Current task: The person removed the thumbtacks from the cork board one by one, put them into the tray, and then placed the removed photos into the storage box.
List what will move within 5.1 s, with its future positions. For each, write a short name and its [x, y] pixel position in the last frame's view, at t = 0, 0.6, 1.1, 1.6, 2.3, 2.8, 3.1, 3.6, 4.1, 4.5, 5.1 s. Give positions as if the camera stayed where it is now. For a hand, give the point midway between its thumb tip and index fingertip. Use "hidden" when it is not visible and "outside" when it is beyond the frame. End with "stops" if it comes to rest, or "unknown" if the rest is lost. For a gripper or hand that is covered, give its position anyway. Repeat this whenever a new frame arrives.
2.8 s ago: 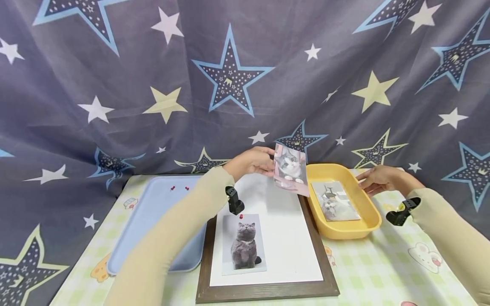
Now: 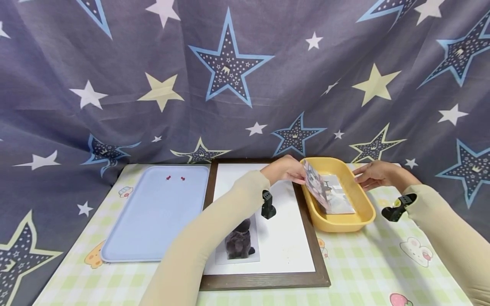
gray and white cat photo with pink background: [316, 185] [319, 187] [320, 186] [321, 185] [323, 189] [324, 190] [325, 189] [328, 190] stops
left hand: [300, 176] [302, 177] [301, 174] [302, 174] [308, 169] [309, 169] [310, 169] [313, 172] stops

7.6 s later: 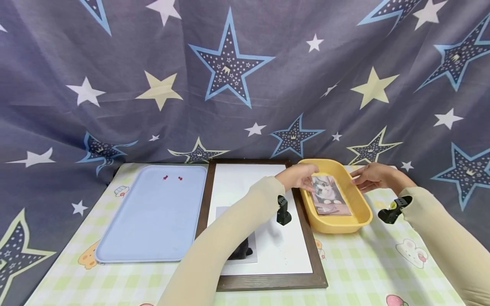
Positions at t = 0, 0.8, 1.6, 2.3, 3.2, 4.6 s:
left hand: [307, 174] [302, 172] [254, 155] [232, 165] [228, 196] [229, 210]
right hand: [341, 180] [341, 180] [343, 180] [303, 151] [232, 219] [233, 231]

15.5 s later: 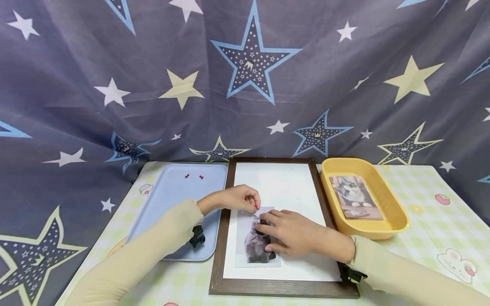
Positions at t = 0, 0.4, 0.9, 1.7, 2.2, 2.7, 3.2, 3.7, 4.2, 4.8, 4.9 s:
red thumbtack: [256, 208] [256, 208] [256, 208] [256, 208] [256, 208] [257, 206] [253, 196] [246, 188] [234, 175] [219, 168] [217, 167]
left hand: [249, 209] [249, 209] [249, 209] [249, 209] [249, 208] [249, 206] [247, 196] [240, 187] [227, 175] [212, 168] [211, 168]

